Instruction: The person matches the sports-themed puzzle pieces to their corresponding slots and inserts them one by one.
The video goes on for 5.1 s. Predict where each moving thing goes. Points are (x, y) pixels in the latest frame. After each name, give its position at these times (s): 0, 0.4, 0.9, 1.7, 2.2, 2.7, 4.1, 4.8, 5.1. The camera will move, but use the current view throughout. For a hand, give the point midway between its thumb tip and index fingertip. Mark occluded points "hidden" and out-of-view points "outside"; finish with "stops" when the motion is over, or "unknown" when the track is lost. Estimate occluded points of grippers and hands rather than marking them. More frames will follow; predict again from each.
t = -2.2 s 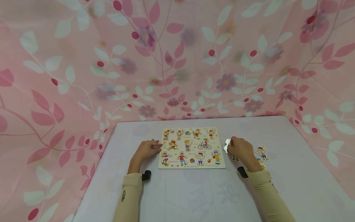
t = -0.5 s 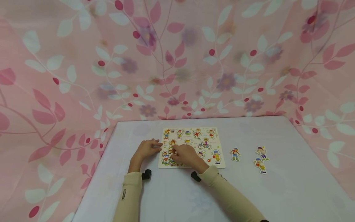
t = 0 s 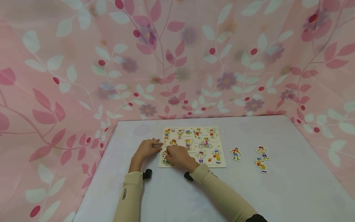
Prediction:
roller skater puzzle piece: (236, 154) (236, 154) (236, 154) (236, 154) (236, 154) hidden (236, 153) (230, 151) (220, 151)
right hand: (166, 157) (165, 157) (168, 151) (188, 150) (204, 150) (221, 150) (236, 155) (230, 153) (220, 152)

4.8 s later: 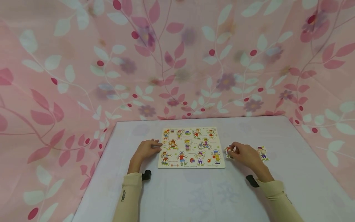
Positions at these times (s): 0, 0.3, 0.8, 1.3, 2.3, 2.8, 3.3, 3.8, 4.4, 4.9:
roller skater puzzle piece: (229, 152) (219, 152) (202, 153) (188, 155) (182, 158) stops
right hand: (229, 153) (220, 153) (201, 154) (188, 156) (182, 159) (181, 159) (188, 154) (206, 148) (232, 148) (253, 149)

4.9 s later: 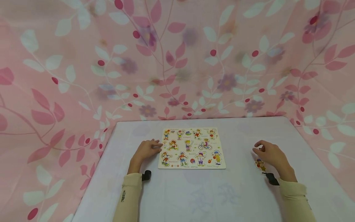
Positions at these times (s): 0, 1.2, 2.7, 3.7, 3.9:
baseball player puzzle piece: hidden (262, 153) (217, 156) (201, 159) (201, 159)
right hand: (254, 150) (264, 154) (217, 156) (199, 160) (200, 160)

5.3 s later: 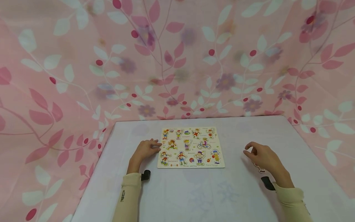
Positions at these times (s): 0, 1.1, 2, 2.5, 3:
basketball player puzzle piece: (259, 166) (258, 163) (242, 156) (226, 155) hidden
right hand: (244, 153) (259, 165) (242, 158) (225, 156) unknown

